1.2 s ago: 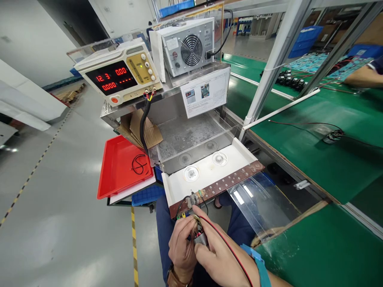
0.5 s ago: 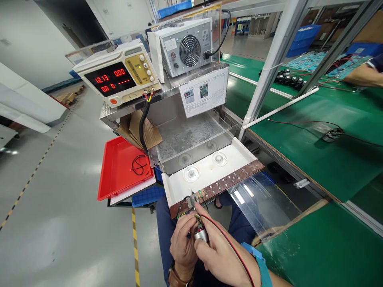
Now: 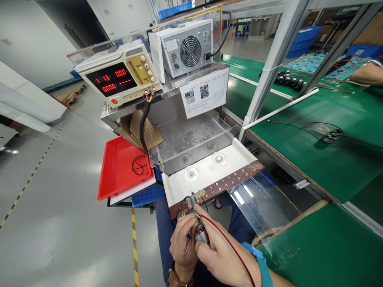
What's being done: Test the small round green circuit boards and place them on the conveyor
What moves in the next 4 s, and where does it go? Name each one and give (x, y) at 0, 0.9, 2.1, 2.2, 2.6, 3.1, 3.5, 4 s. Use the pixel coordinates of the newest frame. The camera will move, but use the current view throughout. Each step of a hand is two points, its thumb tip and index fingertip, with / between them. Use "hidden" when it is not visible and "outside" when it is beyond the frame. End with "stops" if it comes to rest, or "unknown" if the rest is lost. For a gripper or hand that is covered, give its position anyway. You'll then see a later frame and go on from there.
small silver motor with round green circuit board and red-black wire: (201, 234) (203, 236) (206, 213) (207, 215) (204, 224) stops
left hand: (191, 227)/(196, 221) (192, 226)/(194, 217) (193, 218)/(200, 207) (195, 218)/(203, 208) (196, 224)/(205, 211) (197, 225)/(203, 210) stops
right hand: (200, 247)/(190, 208) (201, 245)/(190, 207) (203, 220)/(208, 188) (204, 222)/(209, 191) (212, 236)/(207, 201) (205, 235)/(199, 217) (203, 236)/(202, 221) (207, 236)/(204, 222)

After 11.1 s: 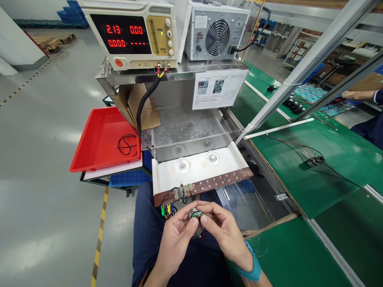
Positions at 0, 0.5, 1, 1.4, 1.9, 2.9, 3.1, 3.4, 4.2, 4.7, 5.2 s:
small silver motor with round green circuit board and red-black wire: (196, 216) (195, 216) (198, 223) (199, 226) (195, 218) (198, 223) (198, 225) (197, 224) (195, 216) stops
left hand: (197, 216)/(199, 202) (198, 216)/(197, 201) (194, 218)/(201, 210) (193, 219)/(203, 215) (195, 223)/(197, 207) (194, 235)/(197, 230) (193, 238)/(200, 234) (192, 236)/(200, 233) (191, 217)/(193, 221) (192, 212)/(191, 215) (193, 210)/(191, 213)
right hand: (202, 217)/(198, 212) (203, 216)/(195, 207) (203, 233)/(195, 215) (202, 235)/(194, 220) (201, 223)/(200, 207) (205, 234)/(199, 221) (205, 238)/(199, 231) (205, 237)/(196, 235) (203, 225)/(202, 221) (201, 218)/(200, 219) (199, 215)/(198, 217)

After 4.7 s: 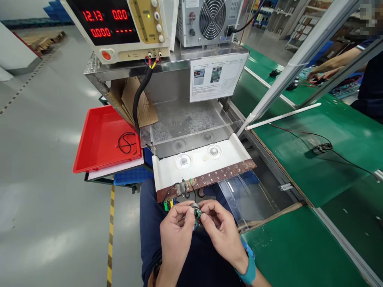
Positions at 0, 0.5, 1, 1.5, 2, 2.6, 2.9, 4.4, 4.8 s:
small silver motor with round green circuit board and red-black wire: (196, 214) (196, 213) (195, 212) (195, 210) (194, 207) (196, 214) (198, 217) (214, 223) (216, 239)
small silver motor with round green circuit board and red-black wire: hidden hidden hidden hidden hidden (377, 251) (377, 251) (363, 253) outside
left hand: (193, 207)/(192, 210) (194, 206)/(192, 209) (193, 203)/(192, 208) (192, 201)/(192, 206) (194, 203)/(191, 206) (196, 209)/(191, 210) (199, 213)/(193, 213) (212, 218)/(208, 208) (212, 234)/(214, 216)
right hand: (201, 213)/(201, 214) (200, 211)/(199, 212) (199, 215)/(198, 211) (196, 218)/(196, 208) (196, 216)/(195, 206) (199, 225)/(200, 210) (207, 221)/(202, 218) (336, 246)/(346, 260) (302, 258)/(315, 264)

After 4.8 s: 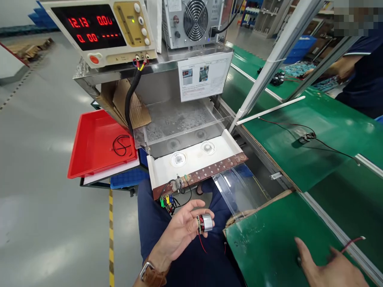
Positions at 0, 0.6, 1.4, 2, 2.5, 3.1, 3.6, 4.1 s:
small silver motor with round green circuit board and red-black wire: (205, 223) (199, 237) (197, 231) (197, 232) (198, 229) (197, 228) (201, 222) (200, 219)
left hand: (200, 219)/(204, 204) (200, 234)/(201, 221) (201, 227)/(201, 226) (202, 227)/(199, 228) (200, 224)/(199, 224) (201, 223)/(200, 222) (198, 220)/(202, 214) (198, 217)/(200, 211)
right hand: (286, 236)/(298, 240) (209, 238)/(203, 238) (205, 230)/(201, 233) (203, 229)/(203, 233) (202, 228)/(202, 222) (201, 229)/(201, 218) (207, 220)/(204, 214) (206, 217)/(200, 210)

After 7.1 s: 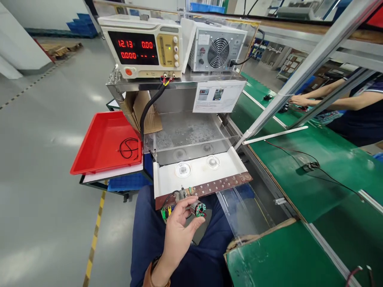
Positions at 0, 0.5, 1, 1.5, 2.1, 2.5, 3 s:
small silver motor with round green circuit board and red-black wire: (199, 209) (200, 215) (199, 216) (191, 210) (188, 199) (182, 189) (181, 168)
left hand: (202, 215)/(195, 200) (196, 222)/(199, 204) (196, 225)/(195, 206) (194, 220)/(186, 203) (187, 205)/(183, 190) (181, 196)/(180, 184) (190, 201)/(195, 209)

